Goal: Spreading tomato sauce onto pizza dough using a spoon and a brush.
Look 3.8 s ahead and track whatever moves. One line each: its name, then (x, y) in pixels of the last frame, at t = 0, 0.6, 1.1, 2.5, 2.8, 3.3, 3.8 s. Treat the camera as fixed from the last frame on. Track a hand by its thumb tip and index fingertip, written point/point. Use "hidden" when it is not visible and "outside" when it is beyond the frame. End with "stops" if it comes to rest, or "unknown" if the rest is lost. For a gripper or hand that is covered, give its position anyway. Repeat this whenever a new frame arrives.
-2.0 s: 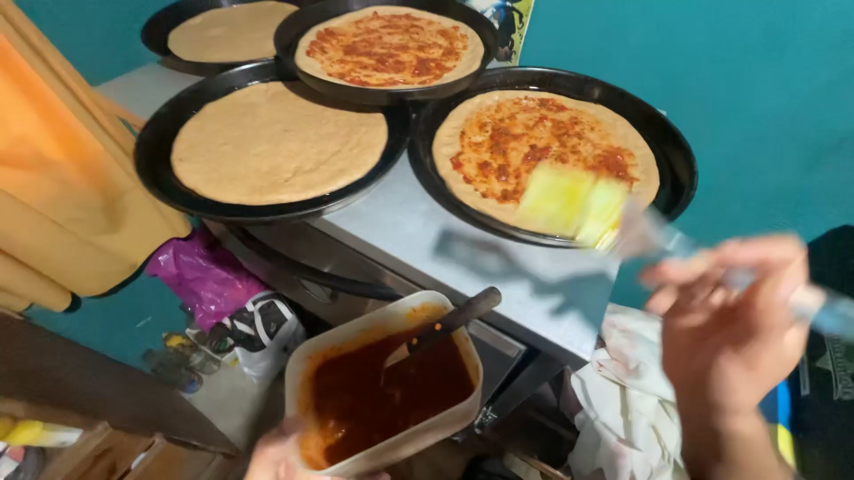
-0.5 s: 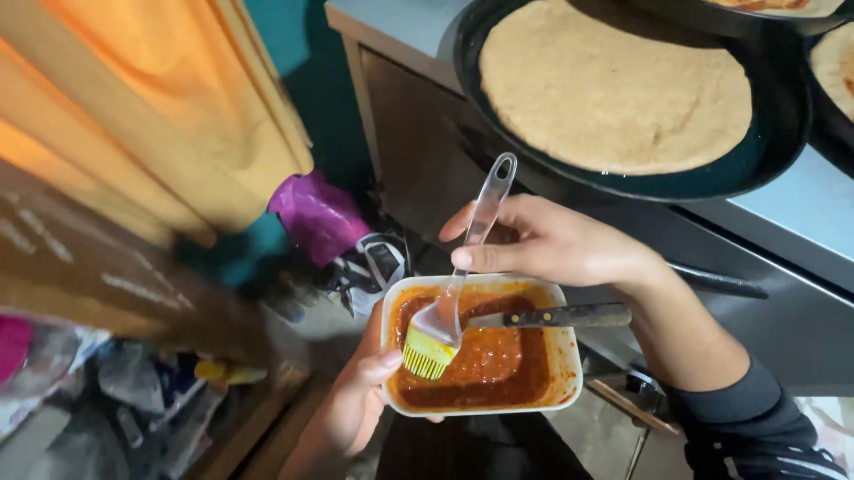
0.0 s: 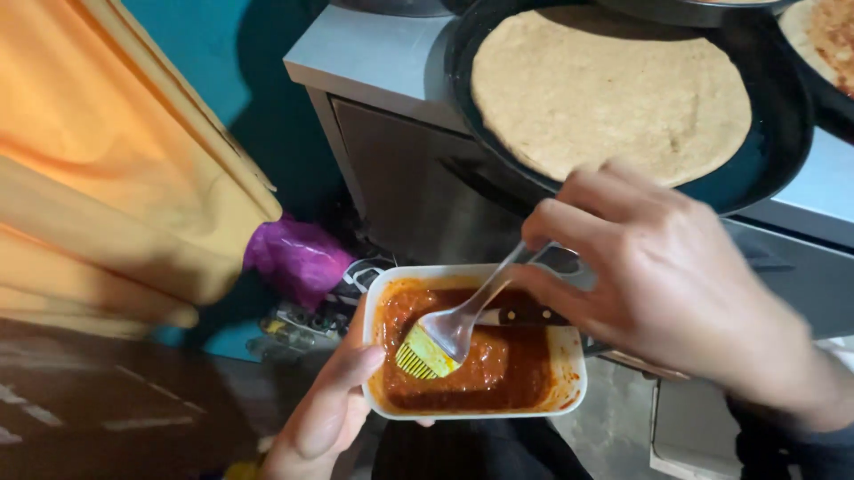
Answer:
white plastic sauce container: (474, 343) (412, 289) (429, 286) (485, 283) (480, 277) (472, 263) (460, 273)
yellow silicone brush with clear handle: (480, 296) (398, 352) (458, 314) (518, 270) (503, 267) (502, 262) (512, 256)
metal spoon with black handle: (507, 317) (442, 257) (463, 259) (534, 283) (506, 270) (513, 269) (536, 214)
left hand: (371, 344)/(415, 285) (339, 314)/(357, 260) (362, 305)/(382, 256) (419, 301)/(429, 247) (419, 295)/(426, 241) (403, 277)/(407, 224) (358, 269)/(396, 231)
right hand: (522, 284)/(556, 250) (467, 408)/(447, 363) (561, 330)/(459, 292) (577, 317)/(536, 280) (570, 298)/(516, 256) (550, 286)/(512, 260) (588, 226)/(549, 203)

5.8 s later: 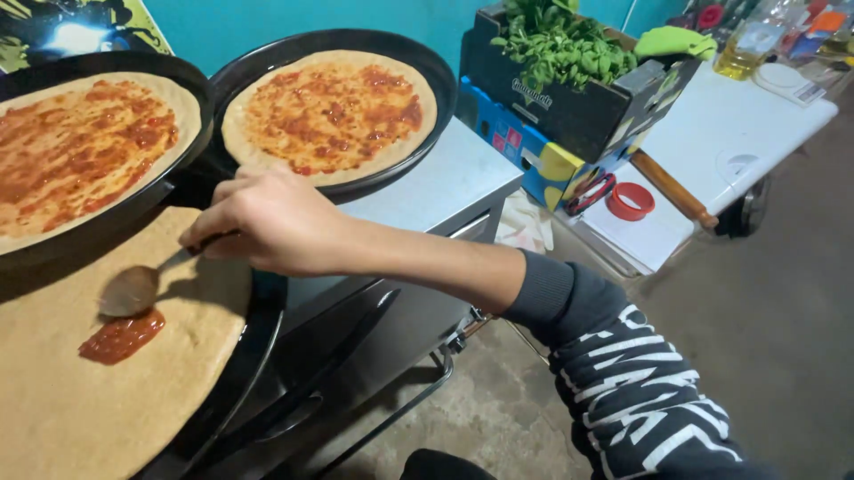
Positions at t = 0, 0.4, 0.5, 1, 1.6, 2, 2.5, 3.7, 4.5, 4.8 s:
metal spoon with black handle: (176, 259) (177, 198) (158, 174) outside outside outside outside (113, 204) outside outside
right hand: (214, 252)/(184, 232) (222, 198)/(205, 176) (208, 175)/(187, 153) outside outside outside outside (154, 181)/(130, 177) outside outside

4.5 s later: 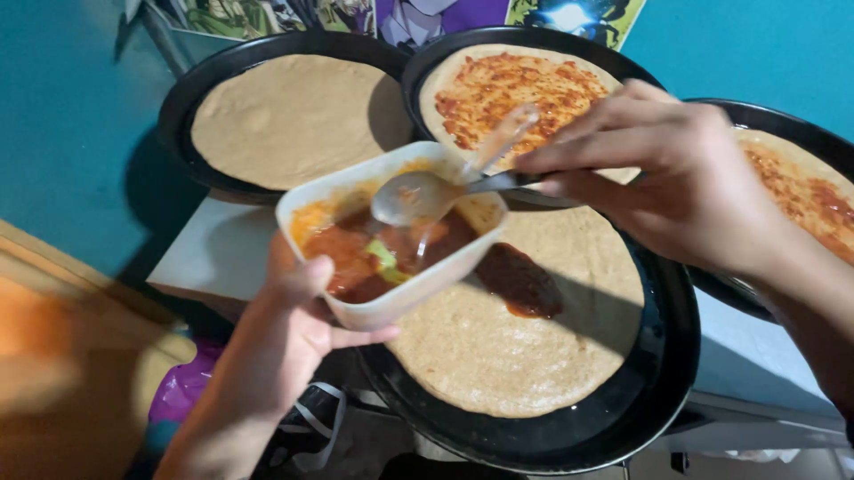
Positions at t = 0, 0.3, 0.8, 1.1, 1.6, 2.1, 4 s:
white plastic sauce container: (392, 236) (406, 233) (384, 222) (387, 219) (407, 223) (417, 229) (371, 292)
yellow silicone brush with clear handle: (454, 193) (435, 225) (426, 186) (436, 177) (455, 173) (469, 189) (419, 242)
metal spoon with black handle: (480, 184) (427, 212) (440, 233) (454, 211) (497, 175) (534, 165) (385, 230)
left hand: (314, 258)/(337, 212) (338, 258)/(346, 198) (317, 244)/(325, 186) (312, 245)/(325, 191) (325, 237)/(349, 197) (344, 237)/(364, 198) (255, 320)/(335, 274)
right hand: (552, 196)/(531, 171) (477, 208)/(437, 189) (481, 235)/(442, 218) (505, 206)/(473, 194) (546, 174)/(520, 163) (589, 169)/(566, 156) unknown

